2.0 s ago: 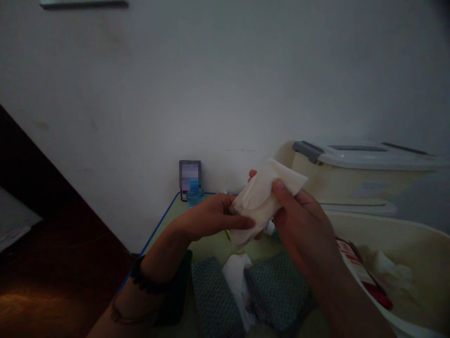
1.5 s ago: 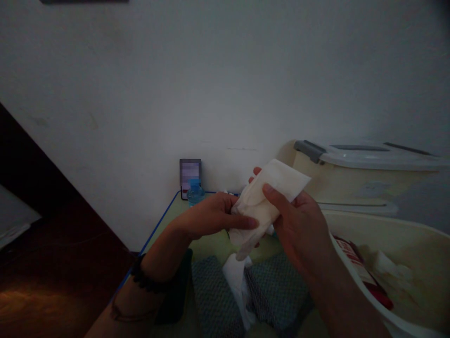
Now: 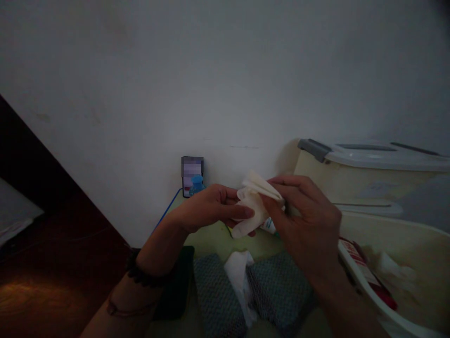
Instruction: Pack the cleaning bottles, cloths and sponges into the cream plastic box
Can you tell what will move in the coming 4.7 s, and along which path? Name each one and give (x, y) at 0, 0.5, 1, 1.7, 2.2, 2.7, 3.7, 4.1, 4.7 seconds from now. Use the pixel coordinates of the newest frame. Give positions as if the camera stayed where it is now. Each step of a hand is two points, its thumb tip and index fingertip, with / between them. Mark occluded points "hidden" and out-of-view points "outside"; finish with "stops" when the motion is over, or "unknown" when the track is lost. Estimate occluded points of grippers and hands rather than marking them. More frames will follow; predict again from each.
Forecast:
white rubber glove: (255, 200) (240, 198) (245, 196) (248, 196) (240, 212) (243, 204) (254, 187) (253, 184) (253, 191)
left hand: (255, 215)/(259, 216) (248, 211)/(253, 205) (245, 205)/(251, 199) (244, 206)/(253, 199) (239, 204)/(240, 195) (240, 198)/(240, 182) (247, 204)/(250, 171) (246, 197)/(246, 173) (251, 196)/(249, 178)
right hand: (266, 195)/(261, 189) (251, 213)/(242, 189) (274, 191)/(250, 185) (260, 193)/(258, 180) (249, 201)/(247, 196) (250, 196)/(250, 195) (264, 205)/(262, 169) (260, 200)/(257, 172) (263, 191)/(262, 174)

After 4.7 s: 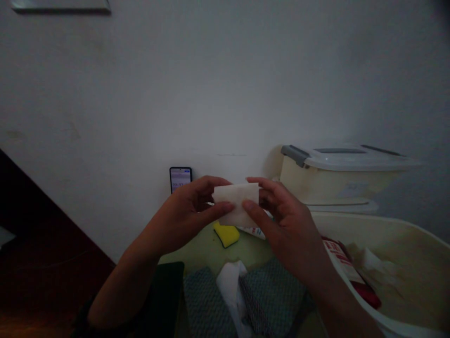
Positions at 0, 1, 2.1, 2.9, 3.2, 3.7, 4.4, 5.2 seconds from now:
white rubber glove: (237, 202) (233, 215) (239, 210) (235, 197) (237, 196) (237, 193) (238, 193) (233, 196)
left hand: (234, 207)/(233, 188) (228, 204)/(227, 200) (234, 217)/(228, 186) (235, 231)/(235, 183) (246, 228)/(238, 176) (236, 213)/(231, 178) (220, 193)/(219, 185) (228, 211)/(225, 171)
right hand: (246, 202)/(246, 183) (240, 207)/(238, 200) (251, 193)/(255, 186) (240, 211)/(243, 184) (241, 205)/(245, 184) (243, 208)/(244, 185) (244, 208)/(239, 194) (241, 211)/(236, 196)

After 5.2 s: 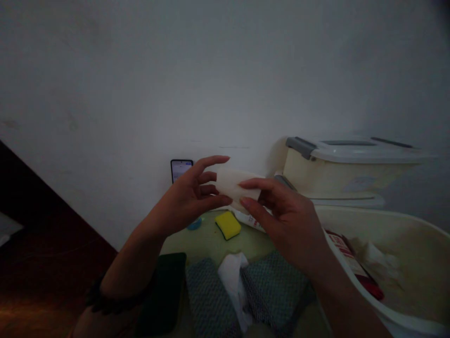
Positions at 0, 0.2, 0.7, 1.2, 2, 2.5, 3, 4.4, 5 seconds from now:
white rubber glove: (236, 187) (236, 187) (236, 186) (236, 187) (306, 203) (390, 242) (367, 243) (263, 253) (263, 253)
cream plastic box with grey latches: (390, 269) (390, 269) (390, 269) (390, 269) (390, 269) (390, 269) (390, 269) (412, 279) (269, 245)
left hand: (231, 202)/(228, 161) (231, 204)/(225, 156) (233, 204)/(230, 181) (233, 205)/(224, 166) (285, 226)/(273, 202) (312, 230)/(306, 222) (313, 244)/(320, 233) (328, 247)/(292, 212) (212, 200)/(205, 182)
right hand: (244, 202)/(239, 187) (243, 202)/(238, 187) (245, 198)/(241, 184) (244, 199)/(241, 185) (335, 209)/(321, 197) (384, 241)/(369, 236) (376, 262)/(352, 252) outside/(433, 227) (329, 210)/(314, 198)

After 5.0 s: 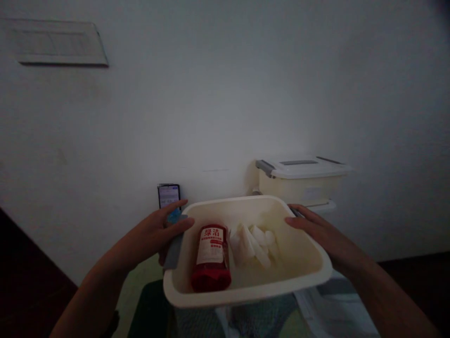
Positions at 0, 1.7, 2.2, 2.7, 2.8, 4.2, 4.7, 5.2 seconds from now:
cream plastic box with grey latches: (246, 255) (229, 272) (229, 271) (229, 272) (223, 275) (234, 306) stops
white box lid with grey handle: (334, 308) hidden (358, 297) (303, 269) (286, 261) (236, 255) (236, 253) (228, 255)
left hand: (195, 221)/(190, 206) (198, 226)/(200, 223) (196, 227)/(200, 223) (194, 227)/(200, 222) (194, 229)/(199, 222) (199, 222)/(202, 219) (219, 240)/(217, 223) (217, 244)/(220, 224)

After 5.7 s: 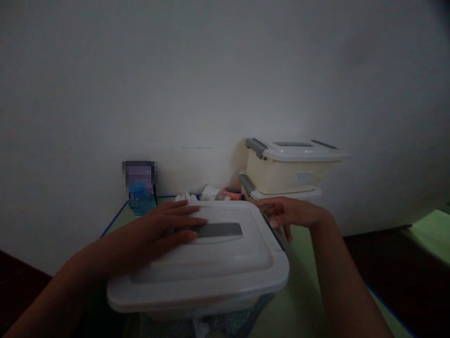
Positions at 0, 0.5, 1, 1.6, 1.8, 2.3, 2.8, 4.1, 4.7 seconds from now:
white box lid with grey handle: (204, 248) (204, 247) (205, 247) (208, 247) (213, 240) (212, 240) (211, 241) (205, 247) (206, 247)
left hand: (192, 236)/(206, 223) (193, 236)/(207, 224) (196, 236)/(207, 226) (152, 227)/(167, 210) (129, 235)/(151, 221) (95, 284)/(150, 219) (109, 271)/(158, 223) (137, 243)/(143, 240) (151, 231)/(159, 219)
right hand: (268, 229)/(246, 213) (264, 224)/(247, 213) (252, 222)/(239, 208) (231, 209)/(227, 198) (221, 216)/(215, 203) (231, 227)/(221, 207) (225, 228)/(218, 209) (216, 218)/(211, 203) (217, 218)/(212, 202)

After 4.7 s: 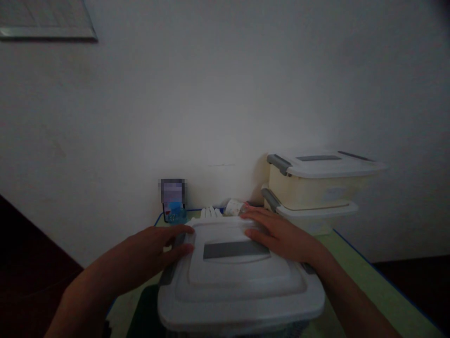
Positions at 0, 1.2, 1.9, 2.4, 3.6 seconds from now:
cream plastic box with grey latches: (239, 333) (242, 327) outside (383, 330) (359, 307)
white box lid with grey handle: (239, 264) (240, 262) (298, 258) (395, 271) (365, 258)
left hand: (192, 246)/(194, 234) (181, 252)/(186, 233) (221, 251)/(221, 213) (352, 291)/(328, 250) (311, 255)/(317, 246)
right hand: (248, 235)/(240, 219) (278, 238)/(268, 225) (329, 206)/(320, 198) (399, 220)/(389, 223) (374, 226)/(364, 226)

